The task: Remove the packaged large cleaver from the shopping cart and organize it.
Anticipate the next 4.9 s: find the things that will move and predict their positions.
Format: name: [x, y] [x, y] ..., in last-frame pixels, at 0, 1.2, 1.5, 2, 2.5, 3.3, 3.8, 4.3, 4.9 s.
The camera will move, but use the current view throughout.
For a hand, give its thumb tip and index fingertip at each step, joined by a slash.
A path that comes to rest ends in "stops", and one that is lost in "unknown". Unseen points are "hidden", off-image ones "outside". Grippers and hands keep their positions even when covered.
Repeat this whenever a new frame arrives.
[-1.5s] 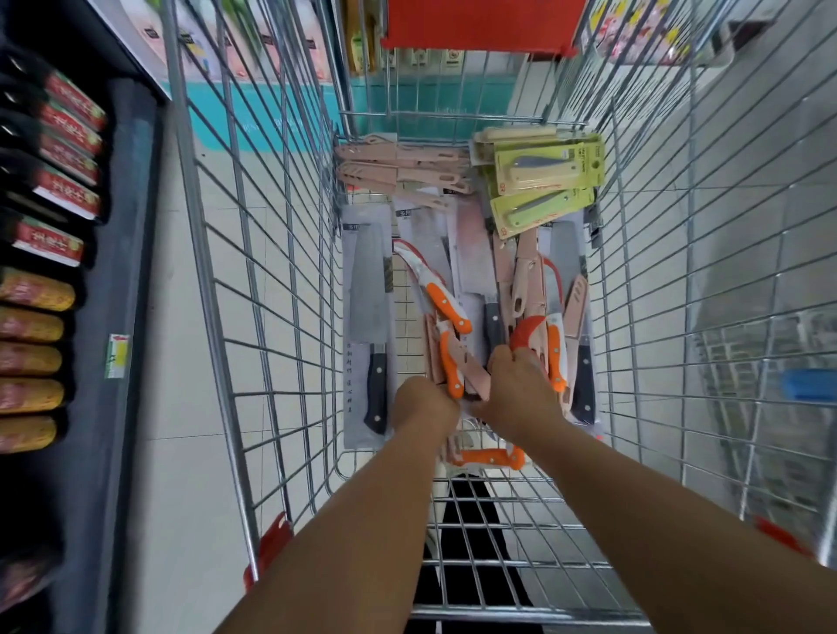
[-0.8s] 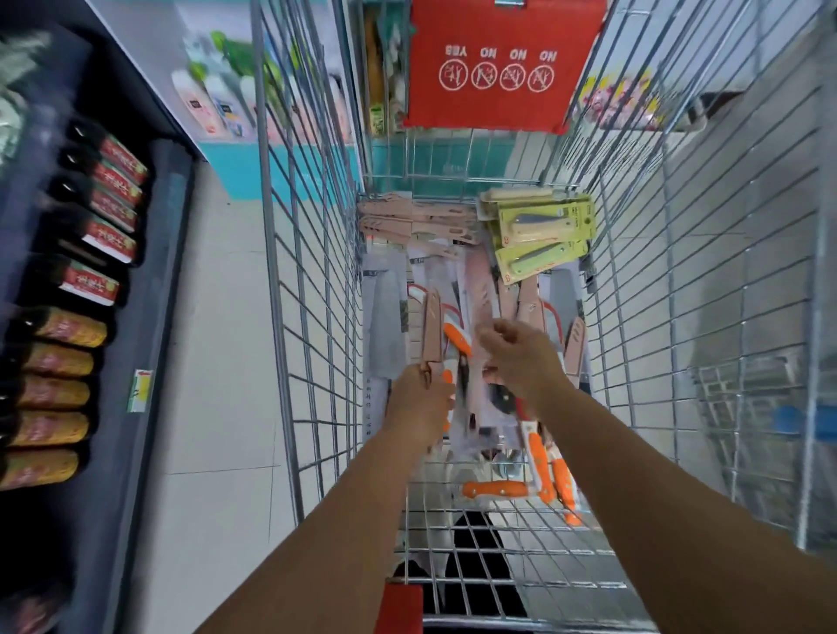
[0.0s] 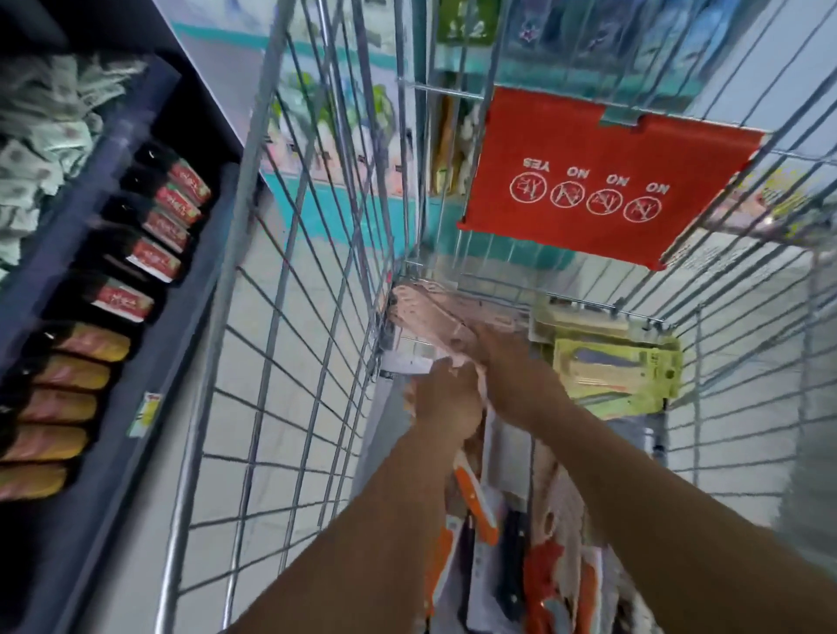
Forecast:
packaged black-handled cleaver: [454, 472] [454, 472] [454, 472] [454, 472] [469, 519] [462, 496] [392, 503] [402, 495] [380, 496]
packaged large cleaver: [510, 497] [510, 497] [510, 497] [510, 497] [510, 497] [507, 481] [482, 471] [488, 467] [452, 504]
orange-handled curved knife: [471, 490] [456, 473] [455, 486] [583, 569] [610, 568] outside stops
orange-handled curved knife: [443, 556] [450, 529] [448, 533] [533, 570] outside stops
left hand: [473, 358]/[458, 365] [454, 556]/[445, 526] [455, 546]/[438, 547] outside/[510, 625] [498, 602]/[476, 554] [437, 562]/[442, 551] [365, 608]/[358, 515] [438, 607]/[440, 534] [375, 609]/[384, 556]
right hand: [481, 367]/[461, 315] [475, 528]/[485, 467] [475, 533]/[487, 494] [552, 610]/[559, 615] [557, 629]/[575, 571] [500, 558]/[534, 520] [446, 553]/[501, 504] [460, 550]/[511, 510] [414, 628]/[447, 584]

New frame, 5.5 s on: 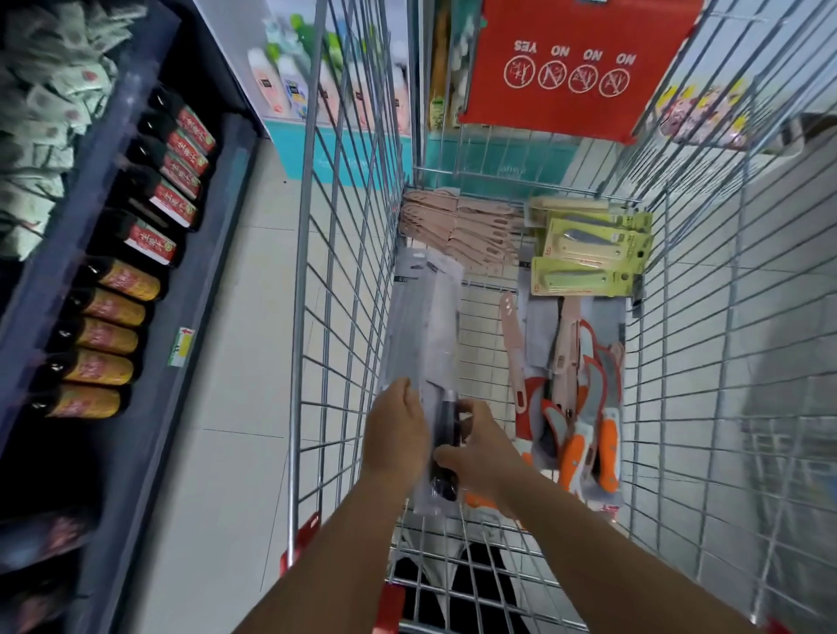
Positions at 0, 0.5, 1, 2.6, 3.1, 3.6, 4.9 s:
packaged large cleaver: [439, 373] [394, 357] stops
pink sheathed paring knife: [513, 346] [513, 346] [517, 342] hidden [454, 236] hidden hidden
pink sheathed paring knife: [566, 346] [566, 346] [574, 351] [485, 249] [465, 212] hidden hidden
orange curved knife with red sheath: [530, 412] [530, 412] [530, 412] [530, 412] [530, 412] [530, 412] [487, 388]
left hand: [406, 383]/[422, 383] [410, 424]/[415, 366] [534, 424]/[528, 387] unknown
right hand: [434, 456]/[446, 408] [439, 415]/[436, 366] [561, 404]/[600, 370] [515, 291]/[506, 289] [494, 231]/[480, 215] [510, 275]/[505, 237] [552, 406]/[602, 401]

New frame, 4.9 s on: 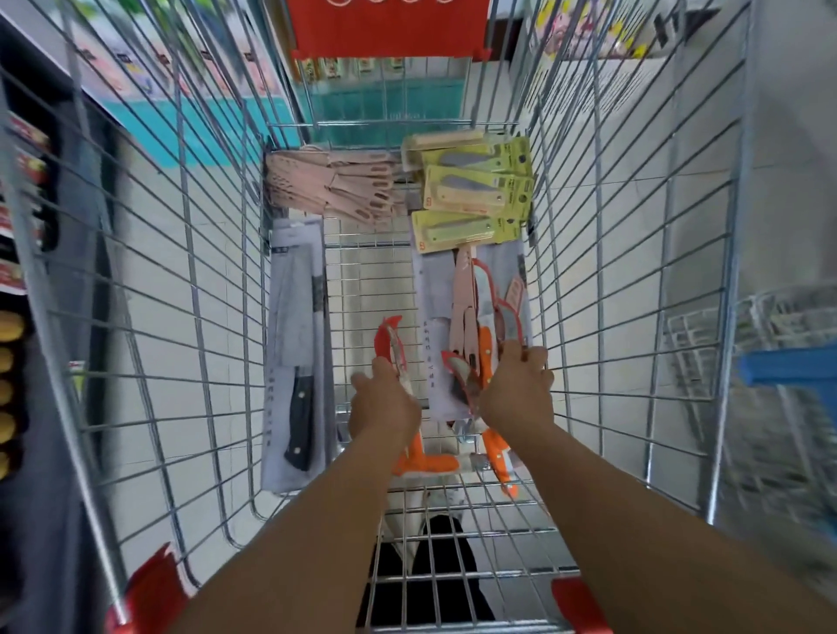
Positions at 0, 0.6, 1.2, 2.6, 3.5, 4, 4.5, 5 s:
pink sheathed paring knife: [463, 301] [463, 291] [442, 304] [388, 257] [299, 176] [297, 181] hidden hidden
pink sheathed paring knives: [513, 303] [510, 303] [502, 322] [466, 263] [313, 157] [304, 161] hidden hidden
orange curved knife with red sheath: [385, 353] [368, 361] stops
left hand: [403, 391]/[389, 372] [472, 312]/[462, 315] [440, 355]/[439, 362] [392, 308]/[395, 311] [320, 182]/[343, 197] [338, 204]/[317, 191] [367, 294]/[354, 244] [440, 394]/[442, 365]
right hand: [453, 356]/[508, 339] [473, 365]/[499, 333] [474, 360]/[467, 390] [467, 299]/[469, 285] [336, 176]/[334, 155] [347, 201]/[323, 152] [388, 277]/[393, 231] [451, 416]/[447, 349]

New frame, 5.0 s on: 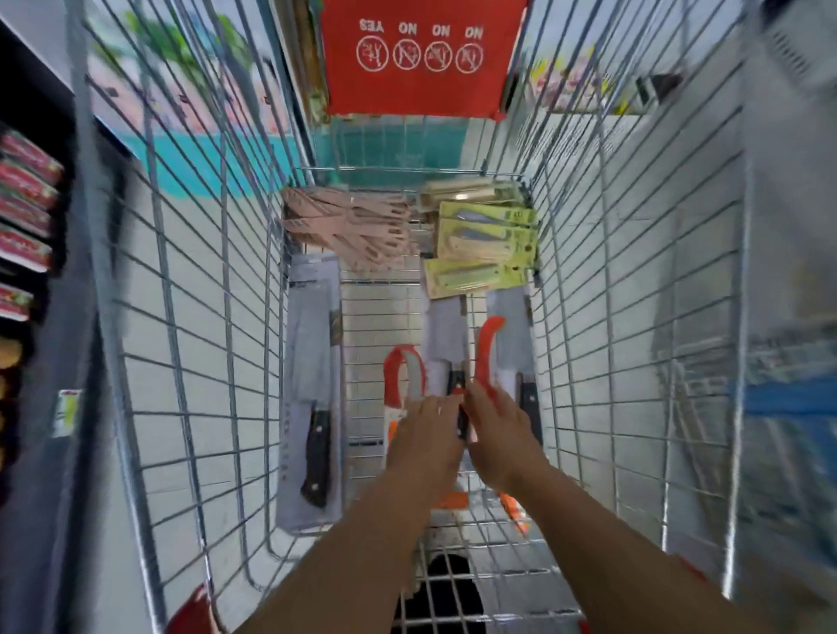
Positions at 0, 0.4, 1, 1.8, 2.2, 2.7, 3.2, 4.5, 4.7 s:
packaged large cleaver: [449, 346] [449, 346] [449, 346] [449, 346] [449, 346] [449, 346] [451, 362] [326, 357] [308, 358]
orange curved knife with red sheath: [485, 359] [485, 359] [485, 359] [482, 366] [506, 379] [497, 394] stops
orange-handled curved knife: [510, 503] [481, 443] [447, 384] [368, 377] stops
orange curved knife with red sheath: hidden hidden hidden [429, 375] [431, 378] [413, 380] [398, 385] [406, 387] [406, 387]
left hand: [460, 426]/[460, 398] [465, 437]/[465, 410] [461, 405]/[461, 384] [465, 419]/[461, 381] [457, 415]/[434, 367] [420, 414]/[424, 394] [418, 418]/[414, 389] [334, 418]/[299, 366] [321, 429]/[297, 381]
right hand: [469, 449]/[464, 382] [481, 430]/[490, 434] [432, 382]/[432, 393] [472, 414]/[484, 386] [484, 424]/[505, 402] [456, 416]/[465, 396] [445, 424]/[477, 400] [335, 426]/[338, 416] [313, 408]/[310, 406]

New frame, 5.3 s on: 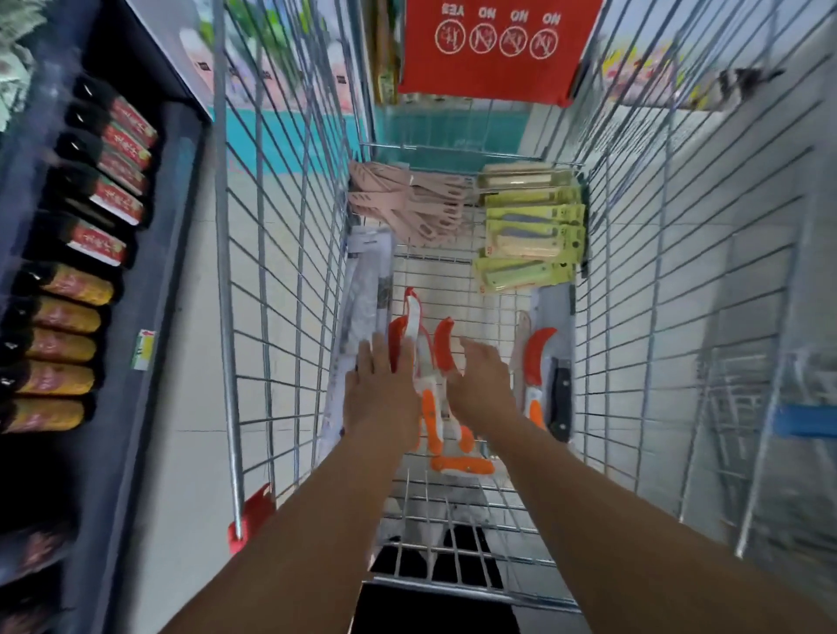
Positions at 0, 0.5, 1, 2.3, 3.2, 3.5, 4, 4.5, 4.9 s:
packaged black-handled kitchen knife: [556, 353] [555, 351] [531, 350] [553, 377] [362, 325] [358, 344] stops
pink sheathed paring knife: [521, 353] [500, 349] [494, 347] stops
orange curved knife with red sheath: [534, 379] [479, 367] [461, 360] [461, 360] [461, 360] [460, 355] [466, 369] [488, 363] [489, 365]
orange-handled curved knife: [411, 333] [411, 333] [411, 333] [411, 333] [411, 333] [411, 333] [423, 334] [435, 334] [458, 339]
orange curved knife with red sheath: [445, 359] [445, 359] [445, 359] [445, 359] [445, 359] [445, 359] [445, 359] [445, 359] [473, 350]
orange-handled curved knife: [426, 382] [426, 382] [426, 382] [426, 382] [426, 382] [426, 382] [426, 382] [444, 354] [456, 367]
left hand: [410, 388]/[402, 322] [477, 429]/[511, 378] [497, 416]/[505, 373] [550, 416]/[548, 380] [386, 418]/[376, 360] [422, 383]/[423, 340] [448, 396]/[416, 347] [471, 395]/[418, 342] [458, 390]/[433, 349]
right hand: [455, 365]/[454, 348] [525, 395]/[546, 364] [510, 396]/[549, 377] [550, 407]/[560, 397] [375, 381]/[355, 377] [449, 383]/[448, 362] [465, 406]/[480, 390] [472, 392]/[486, 383] [470, 390]/[483, 376]

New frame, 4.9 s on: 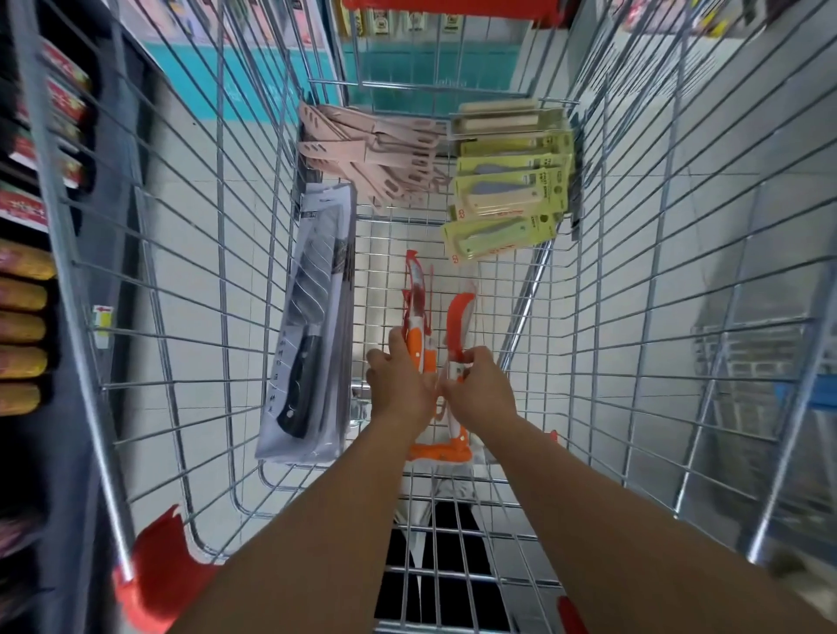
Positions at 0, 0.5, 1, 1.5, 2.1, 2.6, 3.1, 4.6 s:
orange curved knife with red sheath: [456, 346] [535, 336] [548, 339] [544, 383] stops
orange-handled curved knife: [415, 320] [480, 324] [537, 342] [523, 407] stops
orange curved knife with red sheath: [445, 325] [482, 312] [463, 341] [463, 341] [463, 341] [463, 341] [463, 341] [493, 337]
orange-handled curved knife: [425, 346] [426, 363] [404, 350] [413, 340] [405, 342] [414, 318] [413, 323] [509, 329]
orange curved knife with red sheath: hidden hidden [515, 351] [500, 410] stops
orange-handled curved knife: [455, 452] [455, 452] [455, 452] [455, 452] [431, 444] [464, 347] [519, 324] [527, 309]
left hand: [427, 371]/[400, 325] [481, 355]/[443, 308] [510, 374]/[494, 337] [406, 393]/[419, 336] [405, 406]/[414, 374] [418, 338]/[426, 329] [408, 379]/[403, 341] [496, 366]/[502, 359]
right hand: [441, 371]/[456, 354] [516, 357]/[536, 329] [527, 367]/[540, 336] [435, 419]/[428, 395] [430, 435]/[432, 432] [473, 306]/[474, 311] [516, 385]/[507, 344] [506, 353]/[501, 335]

